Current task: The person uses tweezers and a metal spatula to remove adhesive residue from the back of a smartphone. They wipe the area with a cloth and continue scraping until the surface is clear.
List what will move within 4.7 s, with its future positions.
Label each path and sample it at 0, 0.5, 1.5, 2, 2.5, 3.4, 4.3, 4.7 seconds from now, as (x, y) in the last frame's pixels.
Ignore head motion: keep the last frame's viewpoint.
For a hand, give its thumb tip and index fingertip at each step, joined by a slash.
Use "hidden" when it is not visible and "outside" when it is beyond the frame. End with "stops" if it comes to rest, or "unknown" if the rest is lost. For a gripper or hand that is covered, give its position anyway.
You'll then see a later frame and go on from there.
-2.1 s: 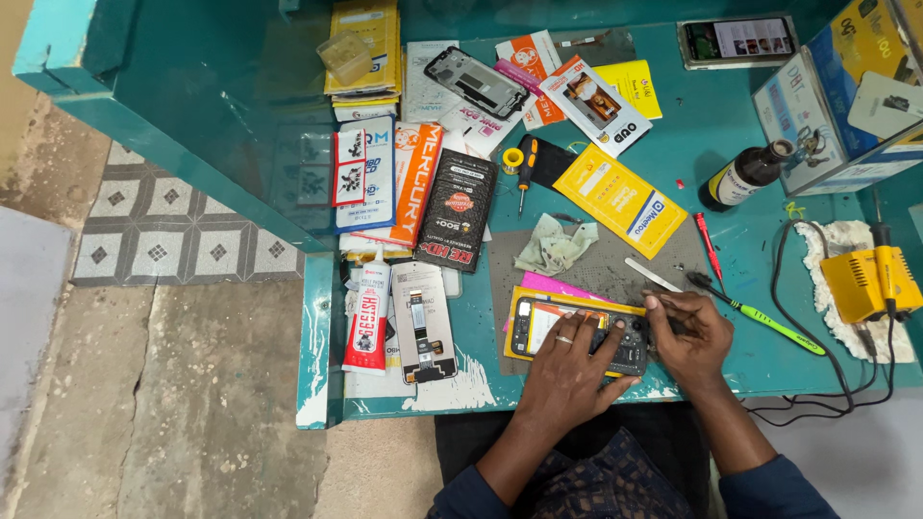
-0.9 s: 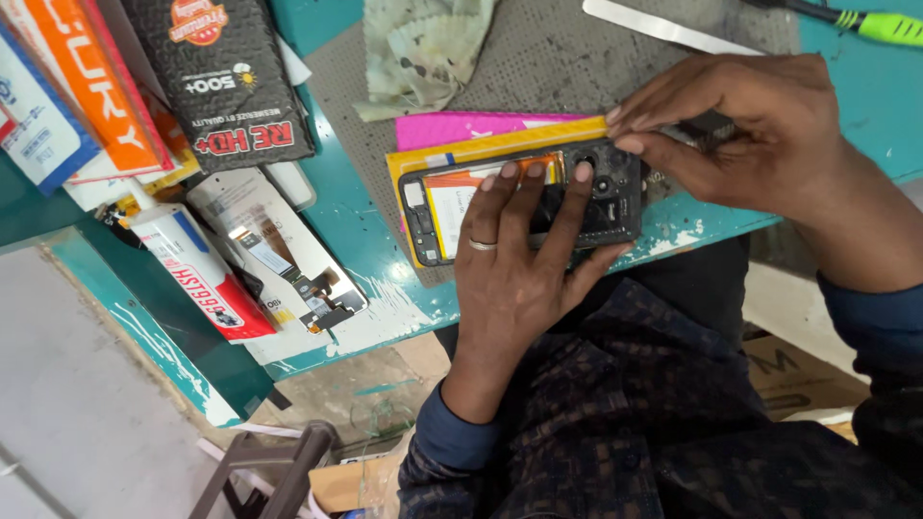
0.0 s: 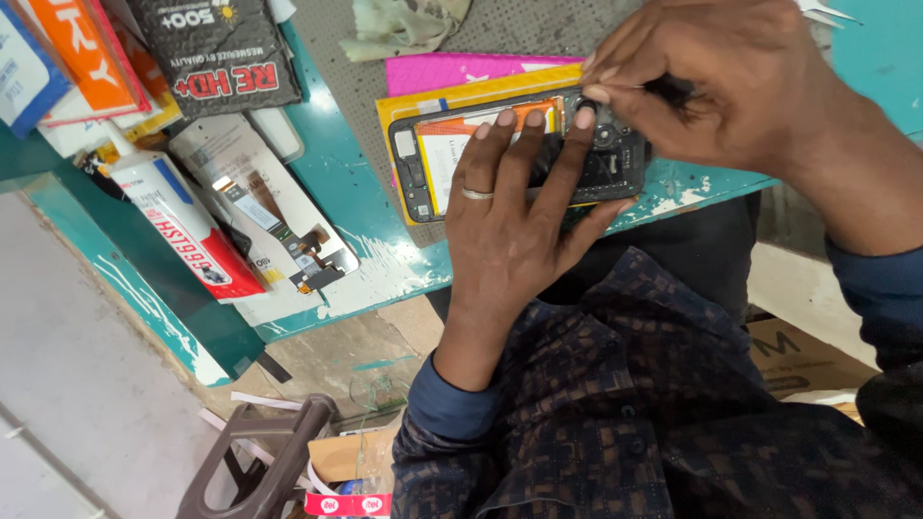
thin metal scraper blade: (644, 77) (624, 79) (644, 70) (684, 64) (657, 75) (668, 76) (654, 51) (664, 69)
right hand: (594, 106)/(627, 88) (591, 94)/(617, 72) (638, 97)/(656, 71) (663, 91)/(684, 67) (642, 97)/(666, 75) (662, 98)/(677, 76) (621, 82)/(625, 64) (647, 93)/(638, 69)

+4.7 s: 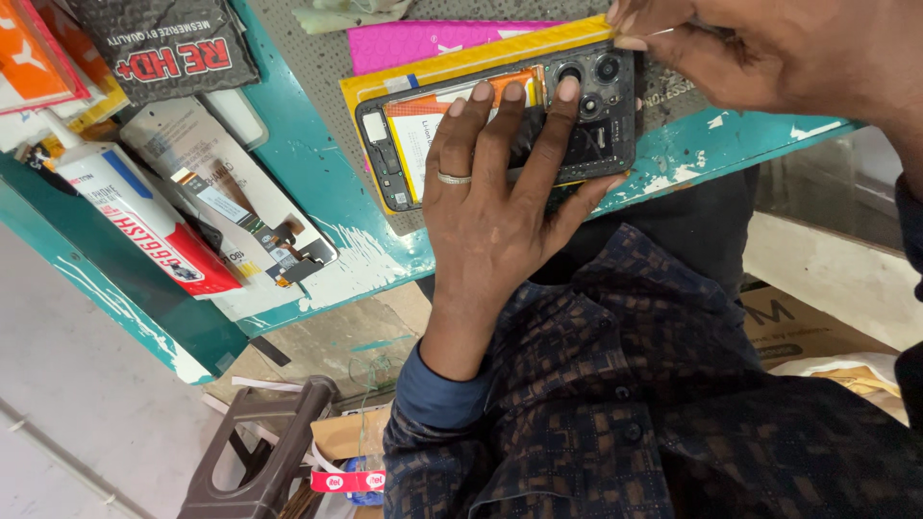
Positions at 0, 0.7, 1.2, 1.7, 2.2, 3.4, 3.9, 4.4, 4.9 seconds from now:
smartphone with back cover removed: (496, 125) (506, 127) (511, 125) (506, 130) (509, 129) (510, 134) (527, 129) (524, 123) (519, 124)
thin metal scraper blade: (656, 32) (642, 54) (669, 40) (652, 45) hidden hidden outside outside outside
left hand: (616, 173)/(568, 93) (617, 172)/(567, 86) (621, 170)/(572, 84) (618, 177)/(569, 86) (621, 176)/(571, 88) (623, 176)/(572, 81) (619, 48)/(610, 35) (600, 57)/(620, 15) (591, 57)/(607, 12)
right hand: (638, 60)/(627, 32) (627, 79)/(619, 41) (638, 56)/(651, 24) (641, 58)/(642, 27) (653, 51)/(655, 28) (652, 46)/(654, 17) outside outside outside

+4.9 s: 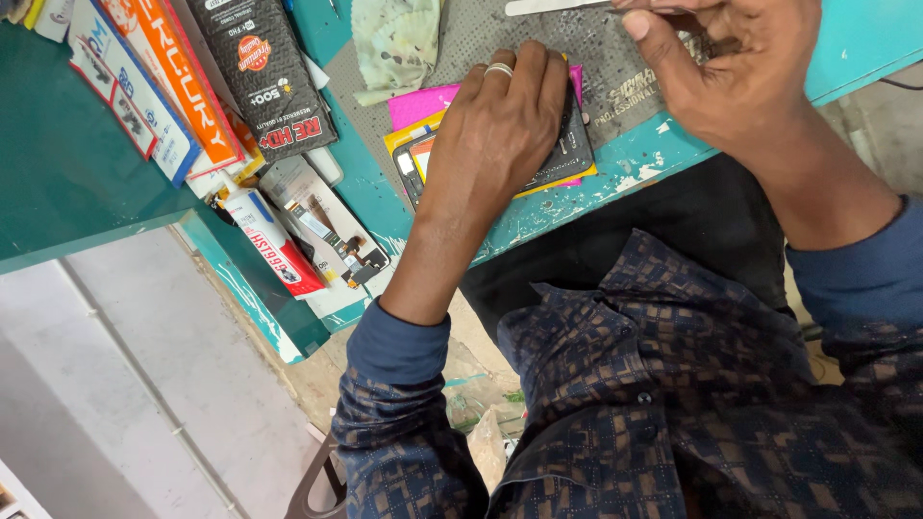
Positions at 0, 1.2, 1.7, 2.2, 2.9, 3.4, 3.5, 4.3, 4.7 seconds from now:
smartphone with back cover removed: (493, 144) (477, 139) (475, 146) (476, 155) (465, 162) (459, 161) (459, 161) (481, 156) (463, 143)
thin metal scraper blade: (646, 9) (640, 16) hidden hidden hidden (571, 135) (574, 134) (615, 118) (632, 90)
yellow padded pouch: (492, 141) (492, 141) (492, 141) (492, 141) (492, 141) (492, 141) (492, 141) (504, 138) (478, 127)
left hand: (536, 93)/(538, 63) (496, 61)/(488, 50) (494, 56)/(490, 52) (446, 30)/(464, 33) (306, 110)/(337, 83) (339, 180)/(299, 185) (393, 199)/(296, 167) (456, 214)/(485, 96) (452, 208)/(389, 93)
right hand: (623, 10)/outside (624, 29)/(649, 20) (551, 172)/(563, 169) (548, 172)/(570, 174) (549, 172)/(573, 170) (567, 151)/(599, 150) (576, 143)/(610, 141) (608, 117)/(642, 109) (617, 97)/(654, 84)

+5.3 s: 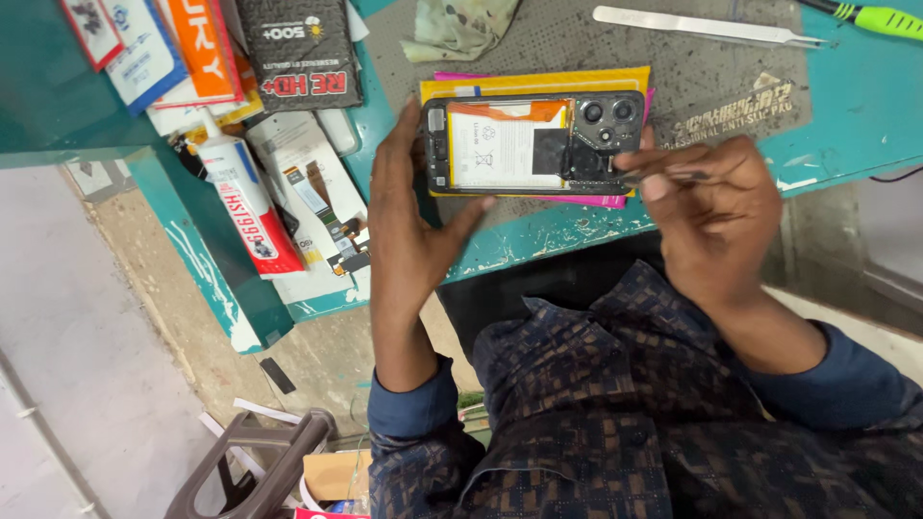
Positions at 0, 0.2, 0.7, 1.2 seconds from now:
thin metal scraper blade: (666, 176) (735, 132) (701, 117) (675, 96)
left hand: (495, 203)/(417, 104) (557, 208)/(517, 119) (601, 196)/(582, 101) (604, 202)/(625, 141)
right hand: (664, 172)/(695, 172) (721, 127)/(754, 125) (690, 133)/(701, 127) (674, 105)/(694, 58)

